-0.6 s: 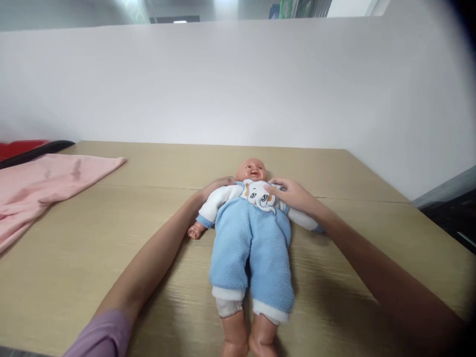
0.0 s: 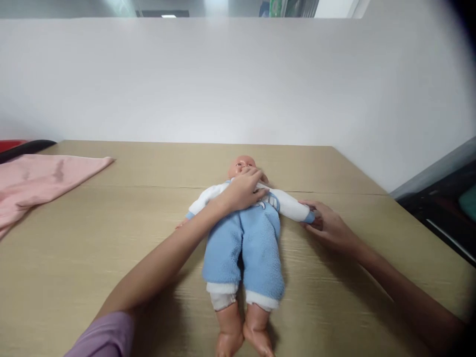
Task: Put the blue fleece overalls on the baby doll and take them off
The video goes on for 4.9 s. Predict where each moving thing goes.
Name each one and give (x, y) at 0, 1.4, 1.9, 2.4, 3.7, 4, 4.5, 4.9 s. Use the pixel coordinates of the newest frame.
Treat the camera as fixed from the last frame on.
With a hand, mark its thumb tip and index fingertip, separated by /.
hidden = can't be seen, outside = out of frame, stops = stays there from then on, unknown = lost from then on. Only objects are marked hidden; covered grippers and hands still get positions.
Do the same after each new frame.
left hand: (265, 190)/(264, 185) (273, 190)/(268, 189) (261, 184)/(265, 179) (257, 184)/(262, 178) (236, 296)/(211, 257) (233, 342)/(210, 283) (228, 333)/(212, 284) (226, 320)/(216, 275)
right hand: (302, 224)/(299, 205) (281, 192)/(275, 196) unknown

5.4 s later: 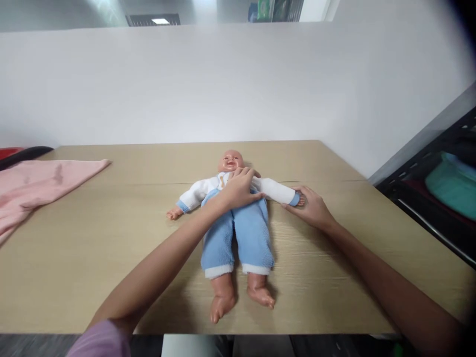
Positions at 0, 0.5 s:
left hand: (264, 195)/(260, 179) (270, 184)/(262, 179)

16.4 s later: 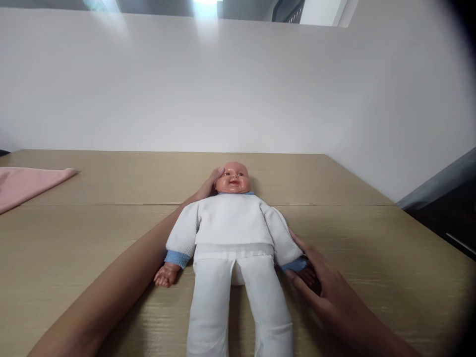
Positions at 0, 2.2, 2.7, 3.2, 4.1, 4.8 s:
baby doll: (234, 243) (235, 233) stops
left hand: (225, 168)/(238, 172) outside outside unknown

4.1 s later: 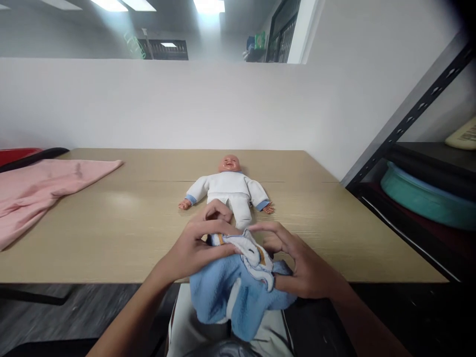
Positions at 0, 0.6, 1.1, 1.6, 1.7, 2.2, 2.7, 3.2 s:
blue fleece overalls: (239, 283) (243, 227) (239, 218) (237, 217) (235, 215) (233, 216) (234, 232) (235, 229)
left hand: (240, 249)/(243, 240) (233, 215)/(227, 208) (228, 209)/(229, 204) (218, 224)/(220, 219) (219, 204)/(224, 205) (211, 229)/(219, 232) (225, 249)/(230, 238) (220, 219)/(220, 219)
right hand: (263, 281)/(249, 226) (260, 198)/(267, 197) (244, 214)/(234, 201) (244, 210)/(235, 205) (242, 208)/(231, 208) (240, 208)/(236, 218) (242, 229)/(227, 226) (237, 222)/(235, 220)

